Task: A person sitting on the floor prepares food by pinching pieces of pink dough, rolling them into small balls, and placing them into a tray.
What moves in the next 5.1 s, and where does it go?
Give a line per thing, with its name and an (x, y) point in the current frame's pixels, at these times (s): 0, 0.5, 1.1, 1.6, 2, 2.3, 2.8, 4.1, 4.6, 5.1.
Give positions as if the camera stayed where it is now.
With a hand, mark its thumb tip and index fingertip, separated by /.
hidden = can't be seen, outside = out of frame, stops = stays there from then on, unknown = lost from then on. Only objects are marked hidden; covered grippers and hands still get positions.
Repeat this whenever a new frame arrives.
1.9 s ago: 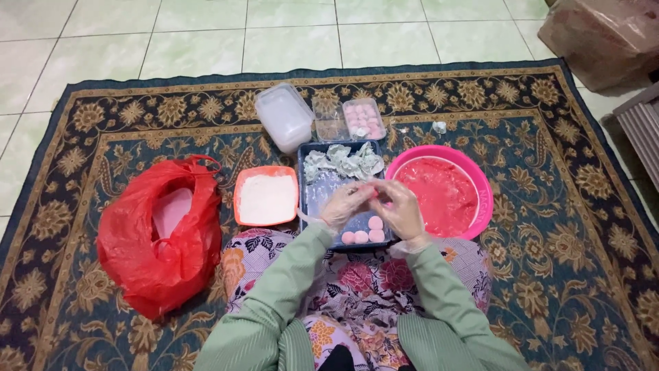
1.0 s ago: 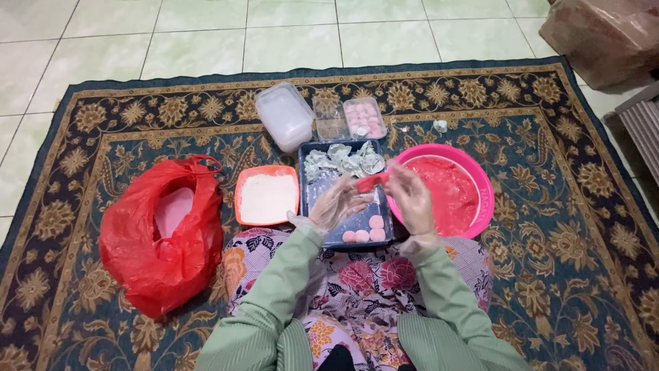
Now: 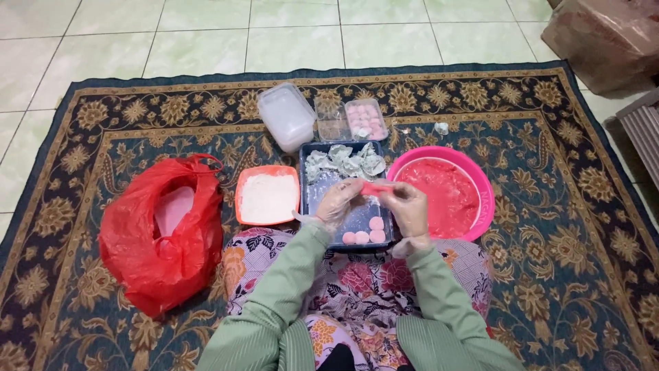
left hand: (364, 180)/(367, 184) (350, 169)/(365, 178) (380, 190)/(378, 186) (360, 181)/(360, 180) (362, 183)/(368, 179) (367, 187)/(377, 185) (372, 186)/(370, 187) (379, 187)/(377, 187) (356, 179)/(359, 181) (371, 185)/(382, 185)
right hand: (373, 193)/(382, 185) (394, 178)/(395, 164) (367, 199)/(368, 189) (385, 188)/(391, 185) (395, 180)/(405, 161) (365, 198)/(381, 177) (367, 195)/(373, 188) (361, 202)/(366, 185) (395, 185)/(403, 179) (367, 196)/(372, 184)

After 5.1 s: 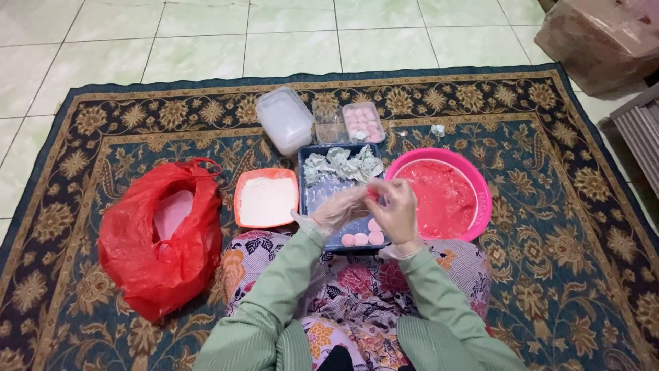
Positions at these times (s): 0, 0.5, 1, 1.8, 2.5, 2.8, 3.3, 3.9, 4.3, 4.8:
small piece of pink dough: (372, 194) (368, 193) (370, 198) (372, 189) (389, 186) (397, 185) (376, 190) (371, 191) (372, 195) (366, 199)
left hand: (368, 186)/(379, 186) (374, 196)/(375, 186) (369, 191)/(371, 189) (349, 173)/(375, 180) (347, 171)/(380, 183) (344, 170)/(376, 178) (374, 185)/(381, 181) (378, 185)/(373, 186) (368, 184)/(370, 185) (376, 189)/(369, 184)
right hand: (364, 197)/(369, 186) (363, 196)/(369, 182) (366, 200)/(365, 189) (372, 189)/(373, 179) (394, 179)/(394, 167) (404, 176)/(401, 172) (370, 188)/(382, 167) (364, 201)/(368, 186) (372, 189)/(374, 182) (363, 203)/(365, 193)

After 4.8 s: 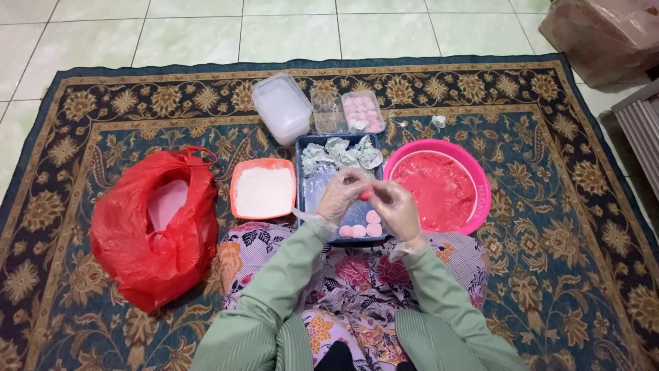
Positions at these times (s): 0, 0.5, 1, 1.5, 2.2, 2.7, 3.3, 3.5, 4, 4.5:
small piece of pink dough: (367, 193) (366, 190) (375, 189) (370, 188) (369, 182) (376, 183) (373, 184) (366, 190) (326, 187) (278, 186)
left hand: (378, 182)/(370, 177) (355, 165)/(358, 168) (367, 183)/(370, 180) (369, 182)/(378, 175) (368, 180)/(372, 173) (362, 175)/(367, 160) (360, 174)/(365, 162) (367, 181)/(375, 176) (337, 187)/(323, 166) (278, 167)/(266, 170)
right hand: (363, 196)/(366, 185) (368, 190)/(369, 185) (379, 184)/(377, 179) (370, 187)/(375, 180) (360, 189)/(379, 168) (385, 179)/(386, 177) (379, 184)/(385, 178) (365, 191)/(373, 178) (379, 186)/(402, 169) (377, 198)/(398, 173)

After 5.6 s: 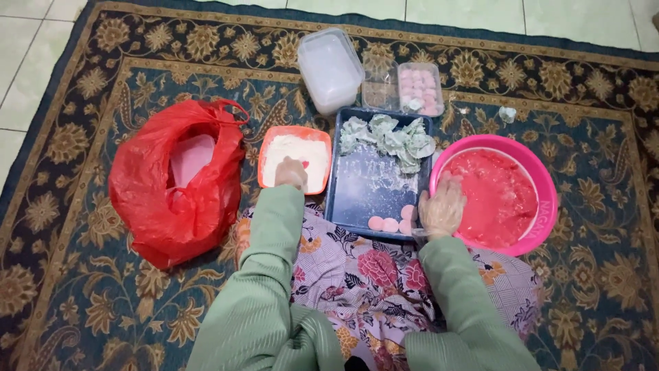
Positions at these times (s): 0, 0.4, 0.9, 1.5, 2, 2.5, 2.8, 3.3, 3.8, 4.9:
small piece of pink dough: (304, 164) (314, 162) (313, 171) (315, 181) (305, 167) (305, 167) (305, 167) (305, 167) (305, 160) (306, 166)
left hand: (300, 170)/(297, 167) (310, 165)/(314, 152) (312, 171)/(316, 164) (313, 187)/(321, 180) (291, 168)/(291, 153) (306, 160)/(309, 155) (296, 168)/(298, 173) (291, 163)/(294, 161) (297, 164)/(298, 156) (309, 163)/(309, 166)

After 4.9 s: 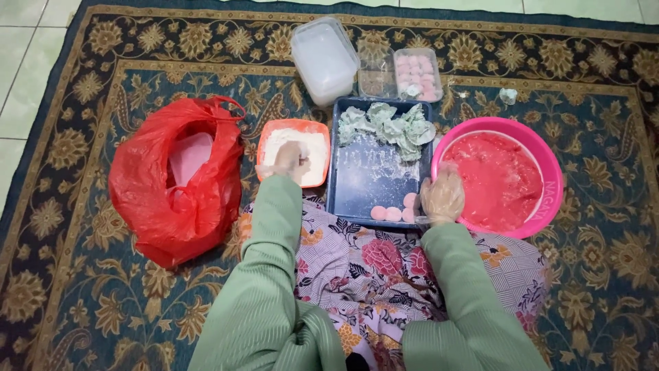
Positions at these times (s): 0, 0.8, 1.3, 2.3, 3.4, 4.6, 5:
left hand: (305, 158)/(306, 162) (308, 136)/(311, 155) (258, 148)/(293, 149) (276, 150)/(281, 159) (301, 153)/(303, 154) (299, 132)/(307, 146) (308, 135)/(313, 146)
right hand: (430, 180)/(443, 165) (431, 181)/(445, 164) (431, 181)/(446, 164) (431, 180)/(444, 164) (430, 181)/(443, 169) (431, 181)/(443, 173) (430, 182)/(442, 180)

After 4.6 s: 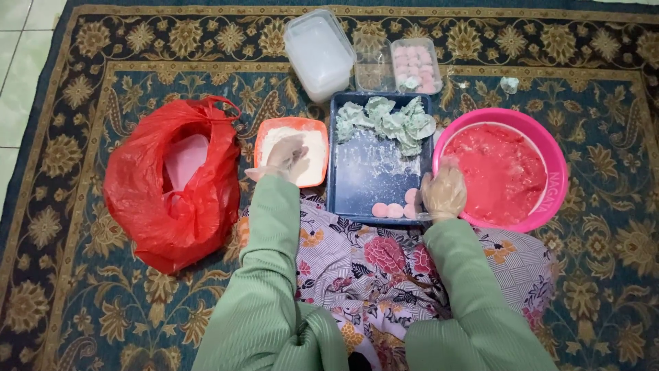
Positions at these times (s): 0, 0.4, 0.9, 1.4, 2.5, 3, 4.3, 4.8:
small piece of pink dough: (299, 154) (302, 150) (350, 180) (368, 210) (371, 219) stops
left hand: (294, 128)/(302, 141) (302, 132)/(308, 143) (355, 181)/(358, 177) (369, 205)/(374, 203) (471, 262)/(445, 239) (470, 235)/(459, 233) (449, 214)/(449, 208) (456, 215)/(450, 210)
right hand: (430, 174)/(442, 165) (430, 175)/(441, 172) (433, 176)/(446, 164) (435, 177)/(447, 165) (509, 171)/(494, 150) (525, 158)/(499, 134) (467, 177)/(460, 165) (486, 183)/(484, 169)

